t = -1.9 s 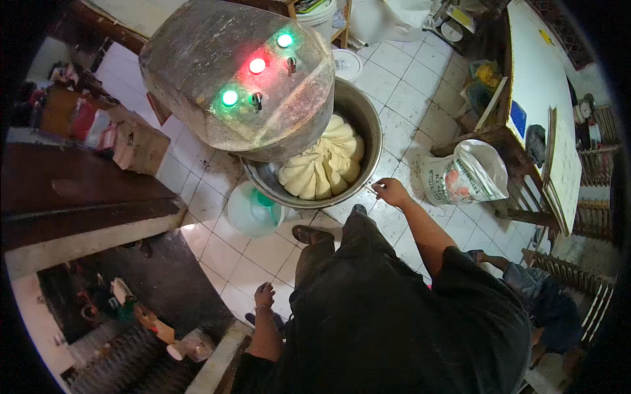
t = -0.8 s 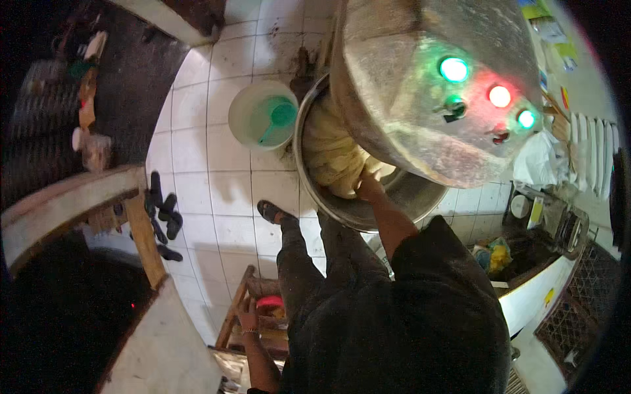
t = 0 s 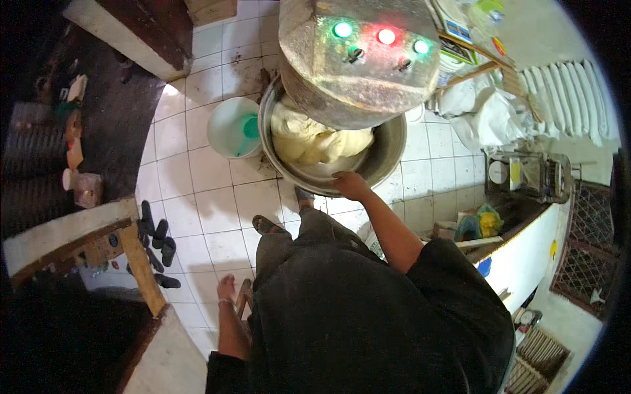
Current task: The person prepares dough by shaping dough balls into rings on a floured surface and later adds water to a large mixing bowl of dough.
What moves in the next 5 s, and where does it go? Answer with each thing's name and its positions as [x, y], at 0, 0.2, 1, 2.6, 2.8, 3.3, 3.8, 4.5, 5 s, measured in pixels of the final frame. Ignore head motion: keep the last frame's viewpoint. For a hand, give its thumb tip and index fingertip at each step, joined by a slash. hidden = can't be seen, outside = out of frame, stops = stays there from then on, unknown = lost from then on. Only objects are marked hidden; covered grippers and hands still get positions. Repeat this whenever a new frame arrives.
green plastic water dipper: [251, 128] [251, 128] [251, 128] [250, 126] [249, 131] [231, 129] [229, 149] [403, 188] [401, 181]
left hand: [229, 276]/[229, 276] [210, 248]/[211, 247] [254, 294]/[255, 294] [208, 280]/[210, 283] [202, 271]/[204, 273] [186, 257]/[188, 258] [207, 268]/[207, 266] [226, 247]/[226, 247] [221, 255]/[221, 255]
right hand: [330, 188]/[330, 180] [364, 209]/[368, 204] [335, 176]/[341, 156] [235, 153]/[242, 154] [246, 142]/[250, 148] [235, 148]/[239, 153] [253, 184]/[266, 171] [399, 226]/[397, 214] [412, 215]/[406, 215]

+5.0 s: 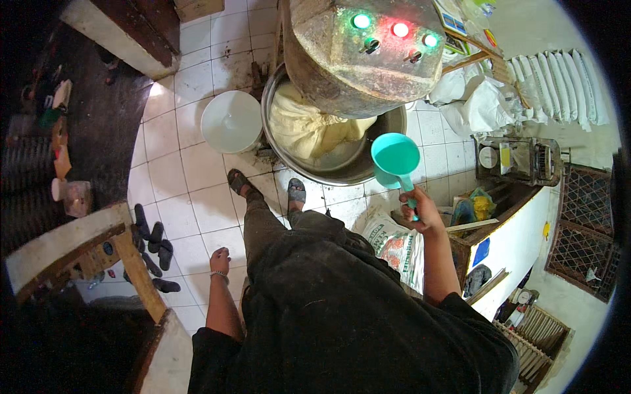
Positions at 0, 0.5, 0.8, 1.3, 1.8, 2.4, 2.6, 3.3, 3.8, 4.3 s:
green plastic water dipper: [395, 161] [409, 169] [406, 163] [405, 167] [396, 146] [396, 173] [354, 170] [235, 124] [240, 131] [240, 131]
left hand: [224, 248]/[224, 248] [225, 233]/[224, 233] [224, 241]/[223, 240] [223, 239]/[222, 239] [223, 236]/[222, 236] [223, 237]/[221, 236] [219, 232]/[218, 233] [160, 233]/[161, 233] [159, 200]/[159, 199] [218, 187]/[217, 183]
right hand: [408, 192]/[402, 192] [415, 201]/[410, 193] [413, 198]/[409, 189] [409, 203]/[408, 191] [390, 176]/[389, 172] [417, 208]/[409, 203] [387, 214]/[374, 203] [230, 139]/[235, 147] [261, 184]/[264, 190] [279, 278]/[276, 277]

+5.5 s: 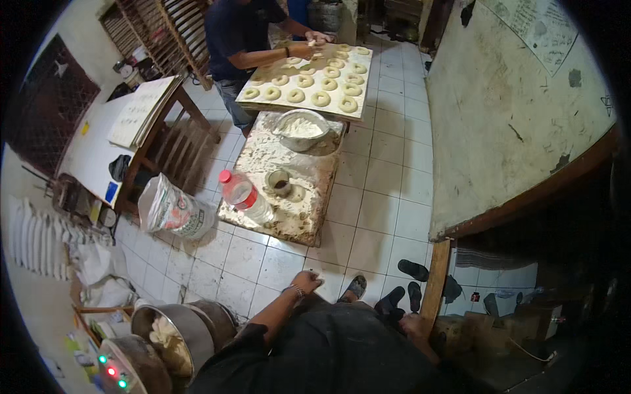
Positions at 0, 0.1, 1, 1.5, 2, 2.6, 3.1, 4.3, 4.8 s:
left hand: [319, 282]/[314, 277] [353, 266]/[351, 251] [368, 137]/[360, 140] [362, 134]/[353, 140] [346, 92]/[337, 89] [344, 89]/[334, 87] [351, 80]/[343, 79] [340, 124]/[332, 132] [338, 130]/[339, 136]
right hand: [403, 311]/[404, 317] [409, 287]/[408, 290] [410, 95]/[407, 103] [377, 80]/[378, 83] [363, 78]/[364, 79] [359, 64]/[358, 58] [353, 68]/[348, 64] [376, 81]/[373, 75] [390, 100]/[391, 98]

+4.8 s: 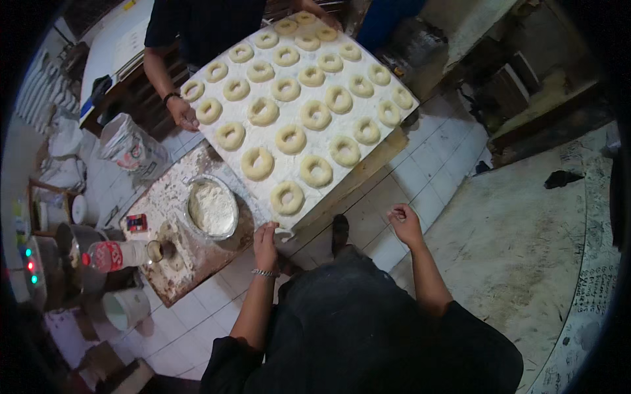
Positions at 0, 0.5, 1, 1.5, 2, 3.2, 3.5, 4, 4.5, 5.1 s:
round dough piece: hidden [274, 223] [298, 185] [307, 205] [312, 193] [308, 213] [320, 205] [295, 224] [287, 225] [281, 223]
round dough piece: hidden [313, 191] [313, 191] [313, 191] [313, 191] [313, 191] [313, 191] [313, 191] [311, 198] [321, 176]
left hand: [265, 225]/[270, 224] [251, 246]/[251, 244] [292, 193]/[290, 188] [303, 213]/[298, 207] [297, 181]/[313, 184] [286, 205]/[296, 219] [291, 197]/[306, 212] [293, 232]/[294, 234] [282, 225]/[272, 216] [318, 187]/[312, 176]
right hand: [384, 215]/[390, 209] [276, 223]/[277, 213] [298, 193]/[296, 178] [306, 210]/[307, 203] [322, 193]/[320, 185] [302, 182]/[299, 216] [310, 189]/[313, 218] [302, 219]/[298, 217] [315, 202]/[313, 189] [323, 186]/[319, 172]

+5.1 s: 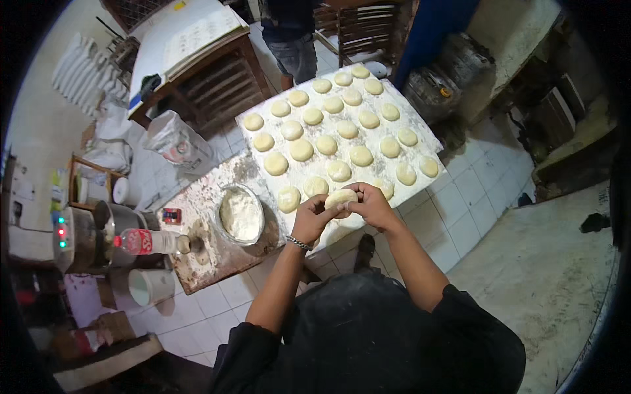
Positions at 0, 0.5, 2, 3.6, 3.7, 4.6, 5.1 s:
round dough piece: [340, 199] [333, 214] [381, 223] [330, 217] [330, 217] hidden hidden
round dough piece: [383, 189] [383, 189] [383, 189] [356, 199] [355, 198] [346, 202] [357, 213]
left hand: [335, 209]/[332, 198] [330, 220]/[324, 214] [347, 208]/[368, 223] [332, 233]/[328, 223] [332, 232]/[329, 223] [344, 201]/[337, 197] [341, 205]/[345, 217]
right hand: [341, 208]/[340, 195] [333, 222]/[334, 216] [406, 187]/[375, 221] [354, 197]/[358, 186] [354, 199]/[358, 189] [351, 205]/[345, 197] [353, 215]/[351, 208]

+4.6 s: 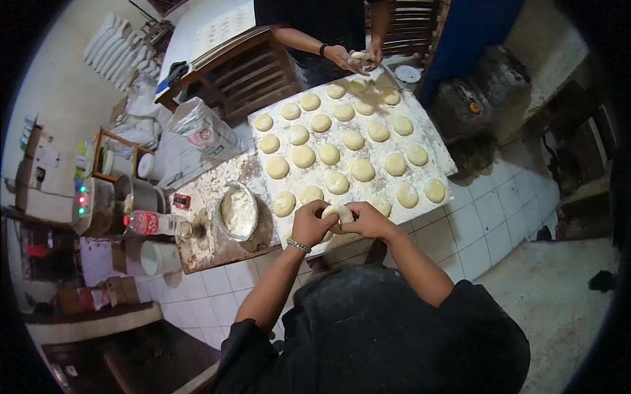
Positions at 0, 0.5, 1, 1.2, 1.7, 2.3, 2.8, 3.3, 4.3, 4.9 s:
round dough piece: [337, 217] [348, 229] [357, 244] [369, 248] [395, 250] [380, 242] [353, 223] [351, 224] [351, 224] hidden
round dough piece: [379, 206] [379, 206] [379, 206] [379, 206] [379, 206] [379, 206] [379, 206] [377, 211] [377, 193] [355, 217]
left hand: [333, 217]/[329, 211] [329, 220]/[333, 232] [343, 227]/[356, 239] [365, 227]/[367, 248] [386, 237]/[393, 258] [352, 240]/[364, 246] [335, 229]/[329, 215] [327, 245]/[320, 236] [371, 200]/[365, 196] [345, 223]/[344, 212]
right hand: [339, 222]/[336, 212] [341, 231]/[340, 224] [347, 251]/[347, 245] [373, 240]/[365, 255] [414, 225]/[399, 252] [365, 253]/[366, 253] [366, 234]/[371, 229] [377, 211]/[383, 199] [378, 199]/[374, 190] [355, 226]/[355, 217]

